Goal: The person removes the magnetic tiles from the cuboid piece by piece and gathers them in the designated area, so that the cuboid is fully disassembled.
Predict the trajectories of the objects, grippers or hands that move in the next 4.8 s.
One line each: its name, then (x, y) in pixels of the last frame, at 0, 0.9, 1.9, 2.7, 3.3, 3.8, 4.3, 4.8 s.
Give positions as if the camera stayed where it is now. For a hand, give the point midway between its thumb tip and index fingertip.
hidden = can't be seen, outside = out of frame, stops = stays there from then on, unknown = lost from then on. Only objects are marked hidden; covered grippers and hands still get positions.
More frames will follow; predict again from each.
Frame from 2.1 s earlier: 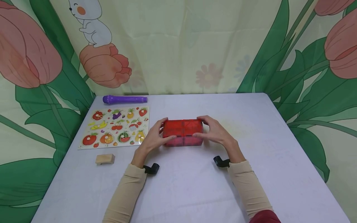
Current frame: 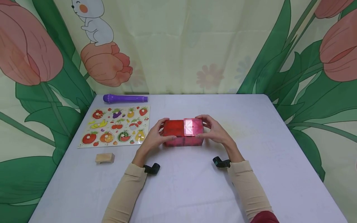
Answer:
red square magnetic tile: (193, 127) (193, 125) (207, 104) (210, 103) stops
right hand: (198, 127) (199, 124) (215, 103) (217, 103) (219, 102) (219, 103) (219, 104) (219, 101)

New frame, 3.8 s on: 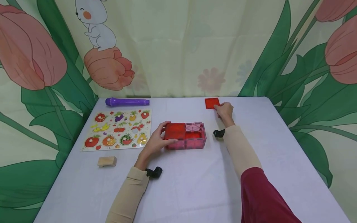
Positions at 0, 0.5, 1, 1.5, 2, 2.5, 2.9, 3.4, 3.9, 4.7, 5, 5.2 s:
right hand: (220, 106) (220, 106) (220, 103) (217, 102) (211, 109) (207, 118) (205, 126) (204, 127) (205, 127) (215, 129) (215, 131) (215, 134)

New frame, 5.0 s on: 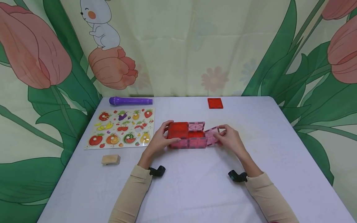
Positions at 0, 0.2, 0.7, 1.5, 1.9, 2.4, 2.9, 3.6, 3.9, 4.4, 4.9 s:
pink square magnetic tile: (212, 136) (213, 136) (213, 136) (221, 128) (228, 124) (232, 119) (234, 115) (235, 109) (233, 107) (232, 103) (231, 103)
right hand: (218, 131) (218, 133) (218, 133) (229, 127) (236, 123) (240, 120) (243, 116) (241, 111) (240, 109) (239, 106) (237, 106)

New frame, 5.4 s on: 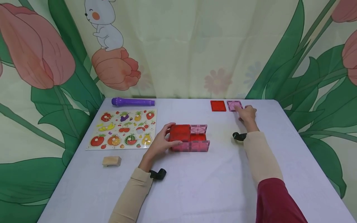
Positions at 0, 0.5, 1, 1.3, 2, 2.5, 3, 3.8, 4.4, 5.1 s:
right hand: (243, 106) (244, 106) (242, 106) (238, 105) (225, 108) (215, 113) (206, 123) (204, 141) (205, 142) (206, 144)

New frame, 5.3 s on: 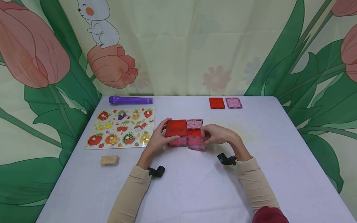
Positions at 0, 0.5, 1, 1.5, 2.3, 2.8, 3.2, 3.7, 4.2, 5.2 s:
pink square magnetic tile: (196, 143) (203, 140) (210, 128) (212, 119) (226, 109) (239, 103) (248, 103) (255, 103) (255, 107) (253, 104)
right hand: (206, 142) (209, 137) (213, 122) (218, 114) (231, 109) (244, 105) (253, 105) (260, 103) (263, 107) (259, 107)

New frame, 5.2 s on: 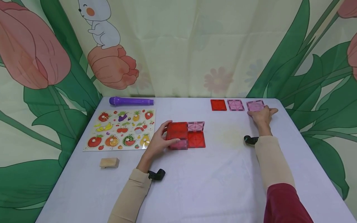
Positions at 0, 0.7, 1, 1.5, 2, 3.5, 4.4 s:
right hand: (262, 109) (262, 107) (262, 107) (263, 105) (260, 103) (228, 103) (204, 114)

